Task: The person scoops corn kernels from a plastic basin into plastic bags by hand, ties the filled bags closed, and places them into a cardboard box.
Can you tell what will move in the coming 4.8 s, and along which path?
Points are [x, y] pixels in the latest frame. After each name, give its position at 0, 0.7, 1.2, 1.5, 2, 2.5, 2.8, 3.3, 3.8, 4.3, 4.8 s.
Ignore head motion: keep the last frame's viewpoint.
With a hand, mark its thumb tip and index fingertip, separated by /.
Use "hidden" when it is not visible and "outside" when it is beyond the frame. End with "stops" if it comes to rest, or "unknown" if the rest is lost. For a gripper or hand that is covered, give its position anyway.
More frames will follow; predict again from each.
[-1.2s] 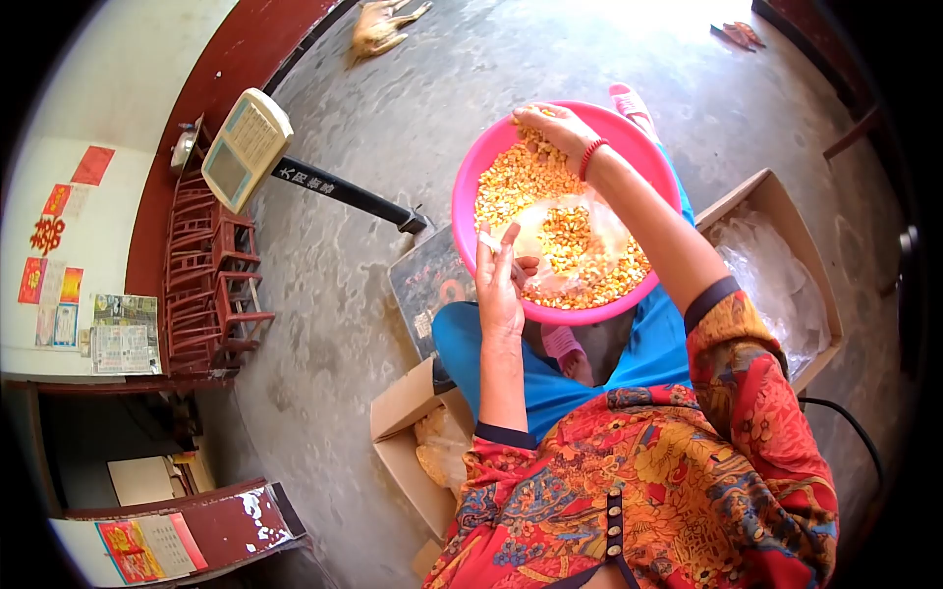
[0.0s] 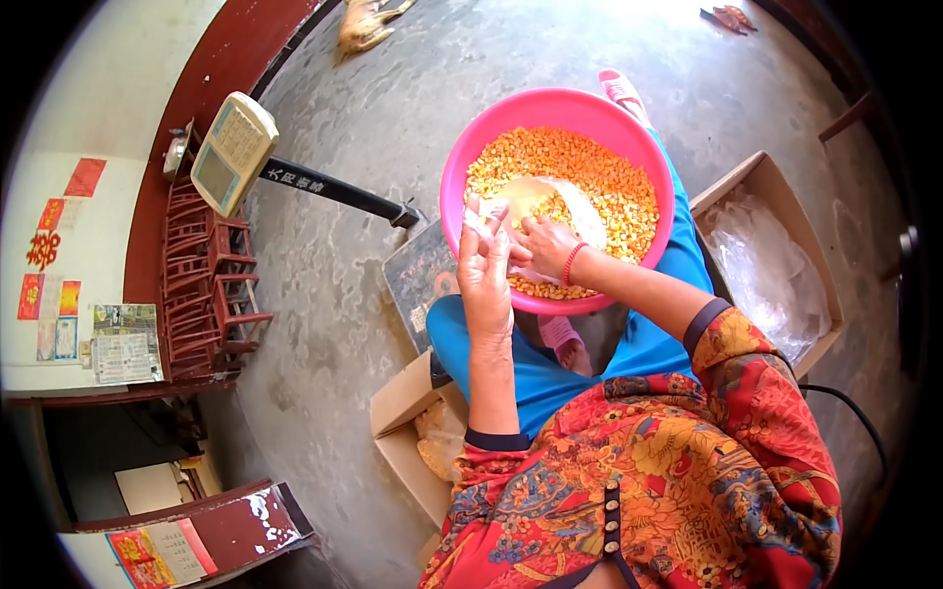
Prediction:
clear plastic bag of corn kernels: [548, 221] [537, 240] [542, 224] [555, 231] [537, 221] [530, 227] [524, 233] [485, 234] [343, 267] [417, 322] [424, 329]
left hand: [502, 236]/[473, 199] [491, 221]/[454, 194] [493, 229]/[470, 205] [538, 231]/[509, 204] [500, 180]/[511, 174] [488, 200]/[490, 209] [486, 189]/[490, 191] [407, 200]/[399, 193] [275, 269]/[266, 266] [384, 327]/[379, 324] [407, 290]/[398, 282]
right hand: [521, 257]/[517, 240] [510, 205]/[514, 216] [534, 139]/[536, 119] [569, 173]/[567, 176] [603, 189]/[596, 188] [603, 195]/[595, 193] stops

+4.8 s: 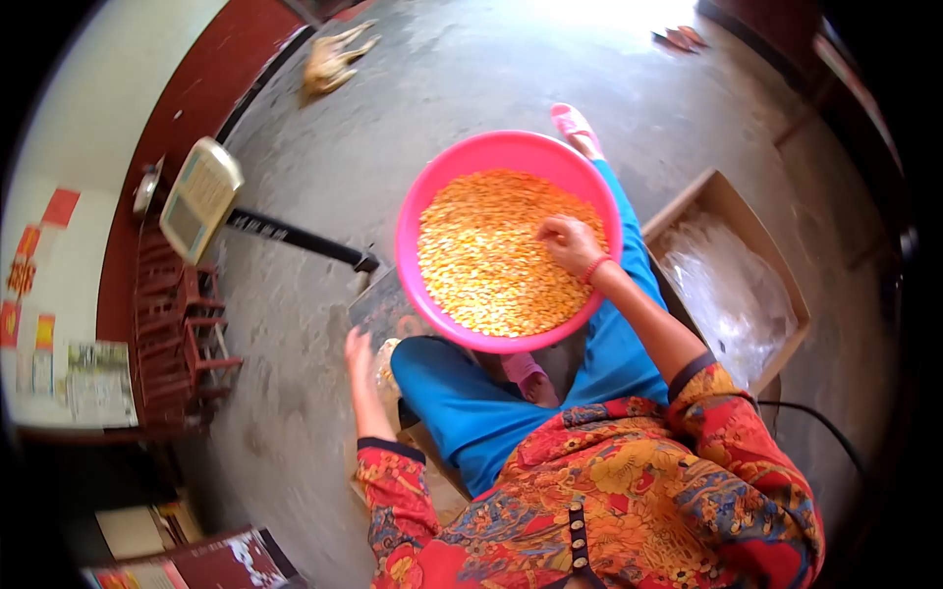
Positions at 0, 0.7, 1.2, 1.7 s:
left hand: [370, 335]/[360, 327] [425, 343]/[406, 338] stops
right hand: [550, 238]/[543, 236] [548, 232]/[547, 233] [542, 230]/[535, 231] [539, 157]/[520, 140]

